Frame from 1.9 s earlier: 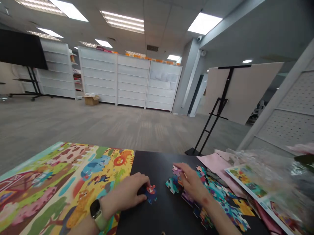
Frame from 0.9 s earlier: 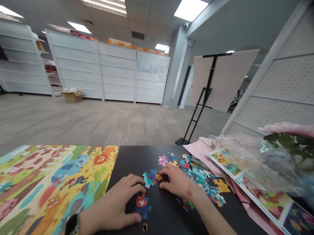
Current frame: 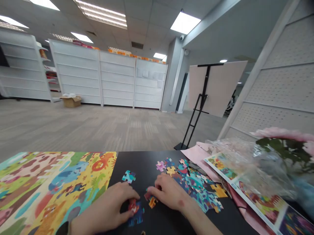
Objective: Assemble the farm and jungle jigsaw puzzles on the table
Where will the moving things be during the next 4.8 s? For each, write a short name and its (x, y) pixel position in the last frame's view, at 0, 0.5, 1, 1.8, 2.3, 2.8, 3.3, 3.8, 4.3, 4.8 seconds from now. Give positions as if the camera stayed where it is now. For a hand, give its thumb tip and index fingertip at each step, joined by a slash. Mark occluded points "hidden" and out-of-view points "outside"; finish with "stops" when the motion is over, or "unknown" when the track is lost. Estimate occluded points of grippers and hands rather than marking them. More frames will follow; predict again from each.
blue puzzle piece with red figure: (135, 211) (136, 214) (133, 212) (115, 230) stops
turquoise puzzle piece: (129, 176) (129, 176) (129, 176) (129, 176) (129, 176) (123, 175) (118, 178) stops
blue and orange puzzle piece: (151, 199) (148, 213) stops
reddish-brown puzzle piece: hidden hidden hidden (155, 178) (156, 179) (157, 180) (156, 181) (153, 185) (146, 194) (143, 194)
dark blue and yellow puzzle piece: hidden hidden (173, 164) (162, 166) (143, 185) (138, 182) (132, 180) stops
left hand: (132, 212)/(140, 202) (142, 226)/(153, 208) (137, 216)/(149, 204) (144, 234)/(154, 212) (133, 198)/(144, 188) (139, 200)/(144, 187) (143, 233)/(145, 206) (144, 225)/(147, 210) (142, 223)/(140, 196) (140, 222)/(144, 195)
right hand: (150, 187)/(160, 195) (174, 182)/(173, 176) (176, 164)/(171, 161) (165, 163)/(162, 162) (150, 180)/(146, 176) (165, 188)/(157, 172) (160, 188)/(152, 174) (159, 183)/(149, 178) (151, 185)/(144, 183) (149, 185)/(142, 186)

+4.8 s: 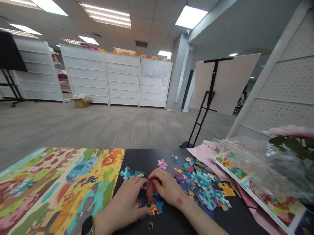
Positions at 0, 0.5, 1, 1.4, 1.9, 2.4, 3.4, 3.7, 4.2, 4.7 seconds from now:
blue and orange puzzle piece: (156, 207) (156, 207) (157, 202) (157, 199) (156, 198) (161, 191) (155, 208) stops
reddish-brown puzzle piece: (150, 189) (146, 191) (140, 199) (143, 201) (143, 204) (141, 195) (145, 197) (155, 203) (149, 201) (142, 198)
teal, yellow and brown puzzle piece: hidden hidden hidden hidden hidden hidden hidden (179, 174) (187, 170) (174, 175)
left hand: (148, 214)/(151, 190) (144, 192)/(148, 174) (141, 192)/(146, 187) (145, 201)/(152, 195) (143, 195)/(150, 187) (138, 189)/(139, 190) (143, 204)/(140, 209) (150, 220)/(160, 213) (146, 218)/(155, 215) (132, 210)/(144, 200)
right hand: (155, 181)/(148, 182) (150, 181)/(148, 181) (159, 213)/(157, 194) (160, 209)/(157, 191) (161, 208)/(158, 192) (167, 198)/(163, 186) (196, 151)/(191, 152) (180, 179)/(179, 172) (189, 174)/(183, 169) (177, 180)/(168, 174)

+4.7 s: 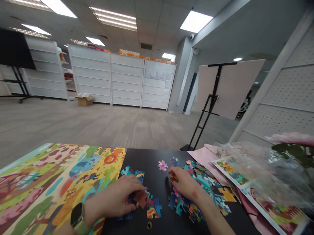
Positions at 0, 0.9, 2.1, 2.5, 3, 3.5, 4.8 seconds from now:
reddish-brown puzzle piece: (142, 198) (136, 187) (141, 191) (140, 191) (142, 192) stops
teal, yellow and brown puzzle piece: (174, 177) (161, 184) (159, 181) stops
pink wrapping sheet: (203, 157) (203, 157) (203, 157) (203, 157) (203, 159) (210, 151) (209, 157)
puzzle reference picture sheet: (267, 204) (267, 204) (267, 204) (267, 204) (267, 204) (275, 207) (283, 213)
left hand: (131, 208)/(144, 200) (137, 192)/(140, 178) (143, 198)/(145, 188) (143, 199)/(145, 191) (141, 197)/(147, 190) (142, 197)/(147, 190) (140, 195)/(148, 190)
right hand: (176, 182)/(168, 175) (164, 180)/(161, 173) outside (220, 211)/(211, 199) (207, 175)/(203, 171) (215, 168)/(209, 154) (181, 182)/(176, 173)

